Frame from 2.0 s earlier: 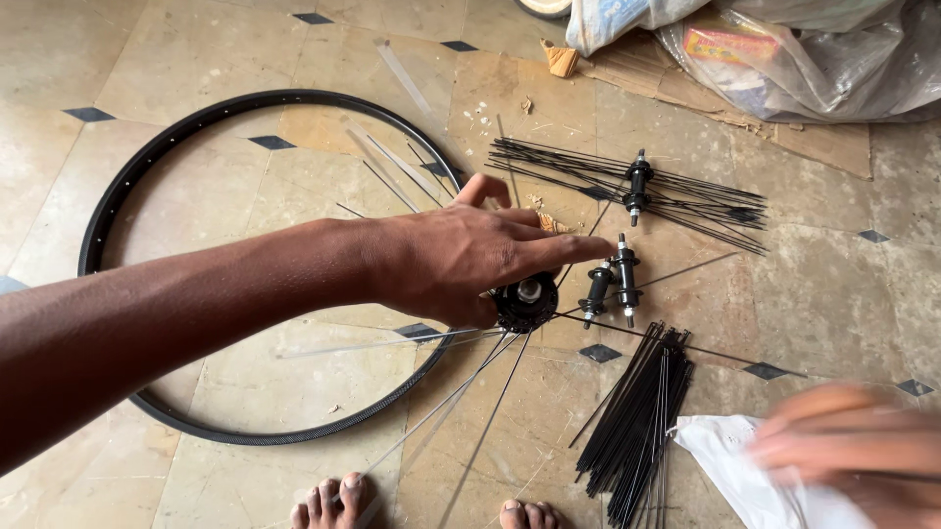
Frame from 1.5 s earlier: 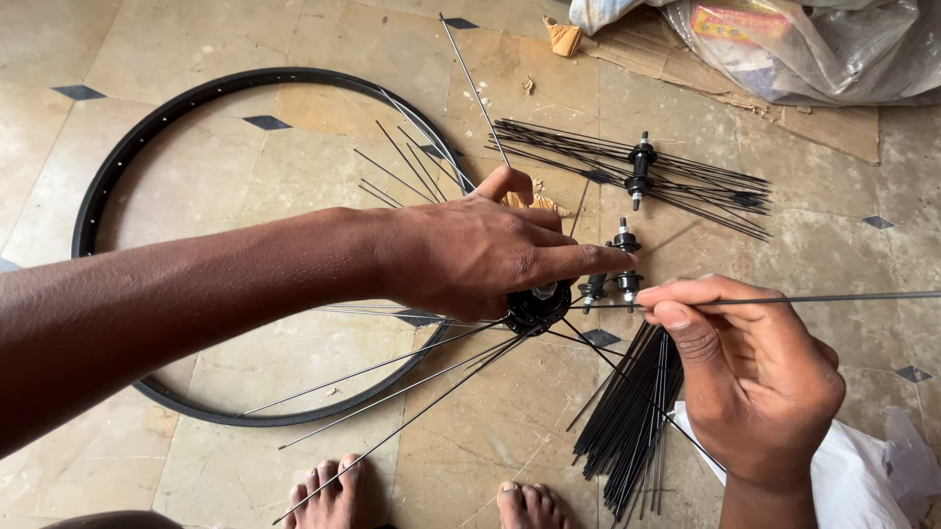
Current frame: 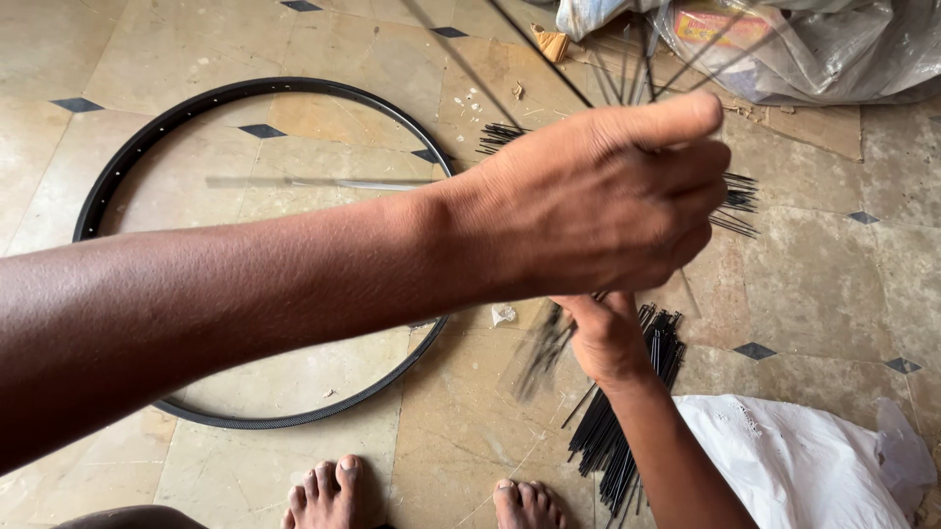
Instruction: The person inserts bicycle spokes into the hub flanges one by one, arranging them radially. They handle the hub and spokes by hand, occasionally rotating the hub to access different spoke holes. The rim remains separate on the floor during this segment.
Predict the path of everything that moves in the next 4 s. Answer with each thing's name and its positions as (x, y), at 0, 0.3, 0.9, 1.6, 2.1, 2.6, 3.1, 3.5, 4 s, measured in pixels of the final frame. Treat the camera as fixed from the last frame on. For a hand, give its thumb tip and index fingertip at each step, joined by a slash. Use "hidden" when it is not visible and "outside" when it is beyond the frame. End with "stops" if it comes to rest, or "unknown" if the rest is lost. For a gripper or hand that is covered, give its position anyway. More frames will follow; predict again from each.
black hub threaded with spokes: (625, 198) (660, 138) (637, 127) (631, 168) (680, 189) (759, 234) outside outside outside
left hand: (626, 217)/(617, 197) (638, 125)/(677, 95) (784, 259)/(616, 152) (681, 251)/(588, 133) (658, 333)/(683, 192) (543, 290)/(529, 275) (606, 48)/(621, 29) (583, 39)/(601, 35) (585, 41)/(597, 33)
right hand: (552, 285)/(564, 306) (620, 236)/(621, 237) (816, 189)/(891, 156) (882, 194)/(931, 113) outside outside/(929, 302) (841, 83)/(838, 68) (768, 34)/(761, 29) (673, 82)/(676, 60)

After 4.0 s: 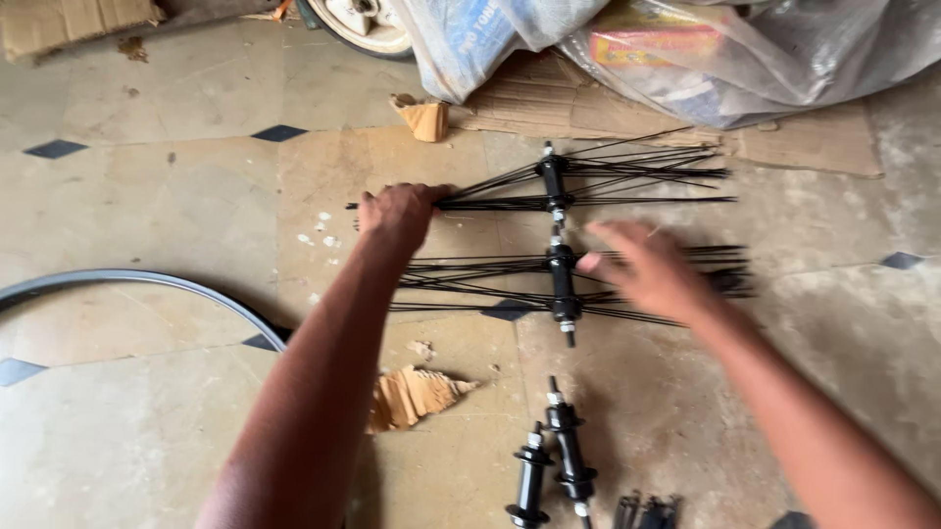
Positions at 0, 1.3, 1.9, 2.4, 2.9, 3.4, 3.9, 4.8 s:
black hub threaded with spokes: (553, 181) (396, 329) stops
small black bicycle hub: (529, 483) (509, 474) outside outside (445, 526) (420, 518) stops
large black bicycle hub: (569, 451) (569, 451) (569, 451) (569, 451) (569, 451) (526, 395) (545, 518) outside
left hand: (448, 199)/(466, 176) (533, 487)/(513, 458) outside outside (458, 488)/(435, 479) (565, 450)/(516, 428) outside/(532, 524) outside
right hand: (574, 245)/(574, 205) outside outside outside outside outside outside outside

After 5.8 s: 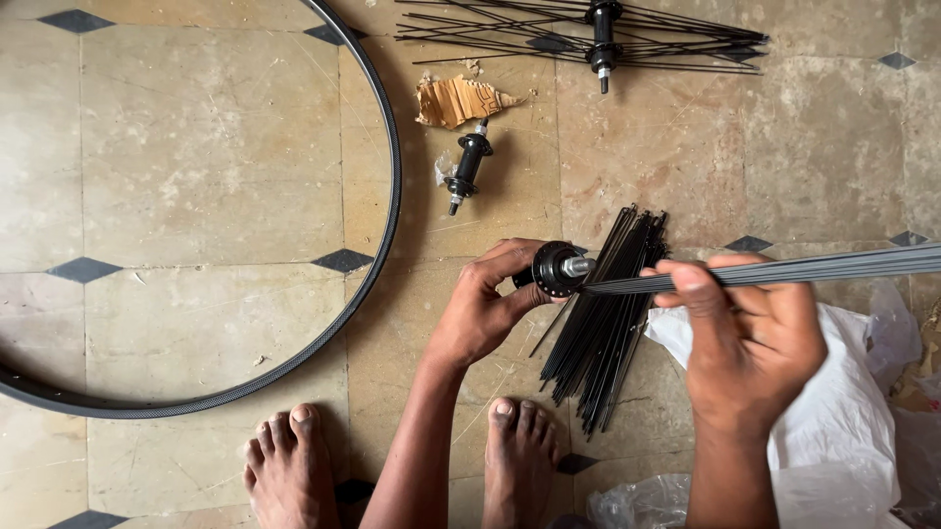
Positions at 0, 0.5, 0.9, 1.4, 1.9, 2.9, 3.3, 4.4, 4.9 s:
large black bicycle hub: (551, 270) (555, 269) (561, 275) (567, 268) (572, 269) (536, 240) (498, 227) (491, 233) (511, 238)
handful of black spokes: (757, 273) (769, 258) (771, 248) (777, 242) (776, 242) (752, 191) (695, 218) (625, 227) (804, 268)
left hand: (562, 295)/(564, 262) (564, 297)/(567, 264) (567, 300)/(573, 263) (582, 305)/(577, 263) (596, 313)/(581, 254) (564, 285)/(550, 235) (512, 253)/(509, 212) (539, 283)/(487, 206) (540, 304)/(524, 222)
right hand: (694, 270)/(715, 271) (693, 266)/(718, 250) (687, 268)/(704, 254) (695, 263)/(711, 245) (709, 249)/(723, 237) (694, 222)/(709, 212) (688, 217)/(704, 183) (613, 242)/(608, 238) (814, 259)/(824, 268)

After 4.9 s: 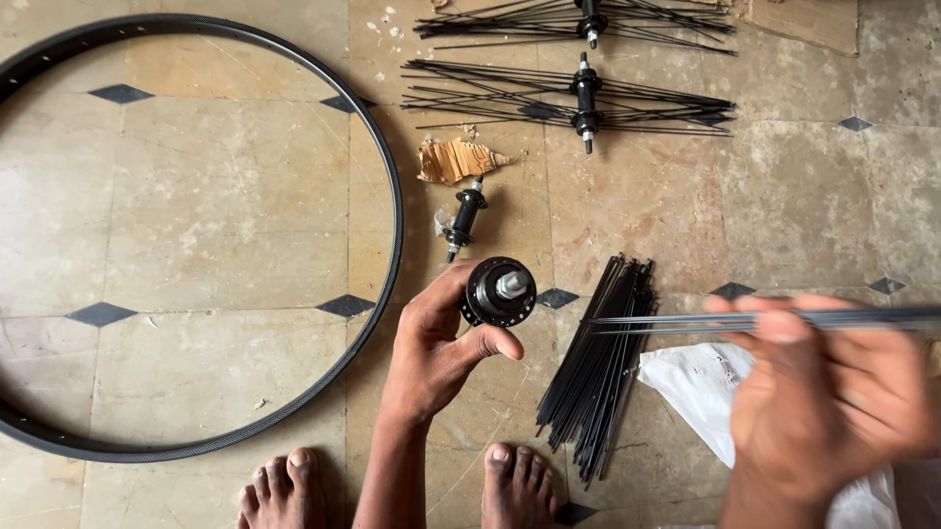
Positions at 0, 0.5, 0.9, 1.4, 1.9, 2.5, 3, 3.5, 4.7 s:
large black bicycle hub: (498, 292) (535, 306) (545, 308) (552, 306) (556, 308) (547, 312) (556, 321) (552, 323) (557, 329)
handful of black spokes: (765, 320) (768, 329) (776, 319) (768, 311) (765, 334) (750, 284) (761, 248) (777, 300) (779, 343)
left hand: (526, 354)/(511, 277) (561, 370)/(552, 291) (571, 373)/(561, 287) (582, 365)/(563, 283) (583, 365)/(561, 281) (572, 373)/(557, 293) (582, 373)/(566, 308) (586, 379)/(571, 311) (578, 387)/(580, 303)
right hand: (772, 313)/(782, 321) (742, 318)/(761, 323) (761, 311)/(780, 315) (767, 299)/(781, 306) (760, 316)/(785, 329) (724, 285)/(730, 286) (654, 311)/(667, 300) (785, 289)/(797, 294) (743, 322)/(757, 313)

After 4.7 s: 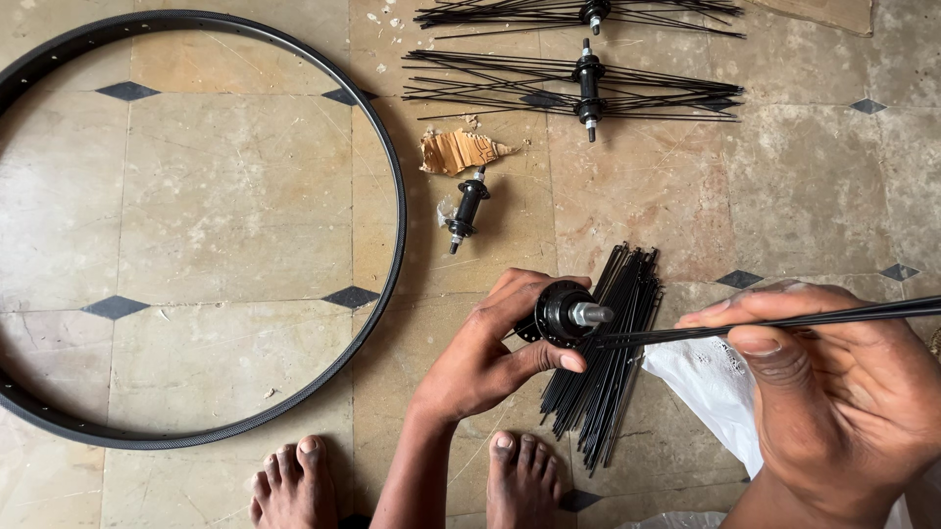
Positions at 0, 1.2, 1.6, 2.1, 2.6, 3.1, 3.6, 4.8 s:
large black bicycle hub: (560, 314) (562, 330) (560, 328) (560, 332) (565, 335) (569, 337) (568, 330) (561, 309)
handful of black spokes: (779, 323) (780, 323) (779, 325) (781, 306) (781, 309) (789, 315) (795, 327) (792, 358)
left hand: (580, 371)/(583, 289) (579, 397)/(591, 310) (567, 391)/(592, 311) (572, 398)/(596, 311) (575, 400)/(598, 313) (578, 400)/(602, 311) (581, 393)/(599, 308) (582, 366)/(585, 284)
right hand: (743, 303)/(758, 294) (820, 326)/(822, 323) (844, 316)/(847, 317) (821, 284)/(826, 297) (834, 300)/(869, 303) (827, 309)/(852, 314) (820, 324)/(848, 331) (755, 333)/(779, 336)

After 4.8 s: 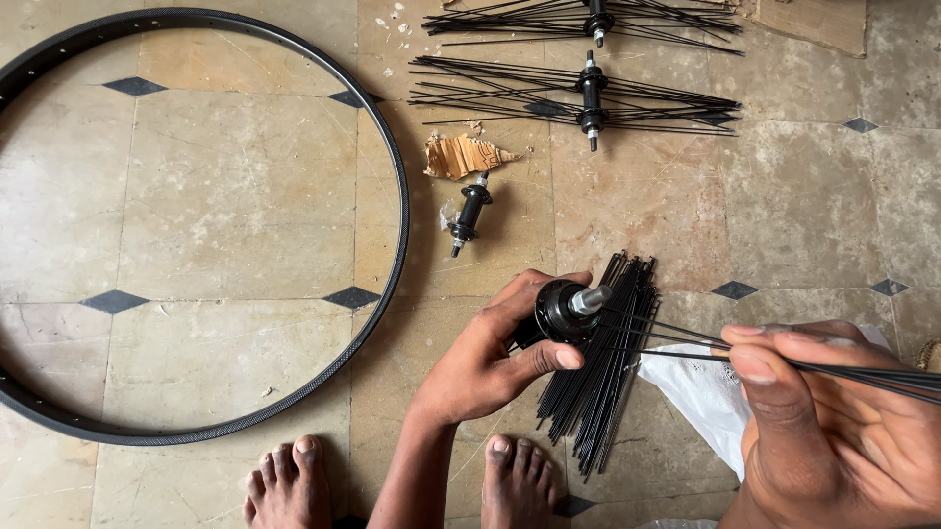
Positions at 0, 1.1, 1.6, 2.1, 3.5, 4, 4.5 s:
large black bicycle hub: (562, 312) (574, 352) (578, 377) (578, 372) (585, 355) (577, 352) (588, 359)
handful of black spokes: (787, 363) (712, 343) (791, 366) (790, 357) stops
left hand: (582, 368)/(586, 288) (575, 417)/(605, 341) (578, 439)/(614, 355) (582, 436)/(613, 348) (597, 418)/(617, 331) (589, 413)/(608, 325) (603, 420)/(622, 334)
right hand: (752, 338)/(775, 341) (694, 338)/(708, 328) (834, 356)/(834, 358) (829, 351)/(846, 344) (799, 347)/(808, 363) (752, 330)/(787, 331) (752, 336)/(784, 341)

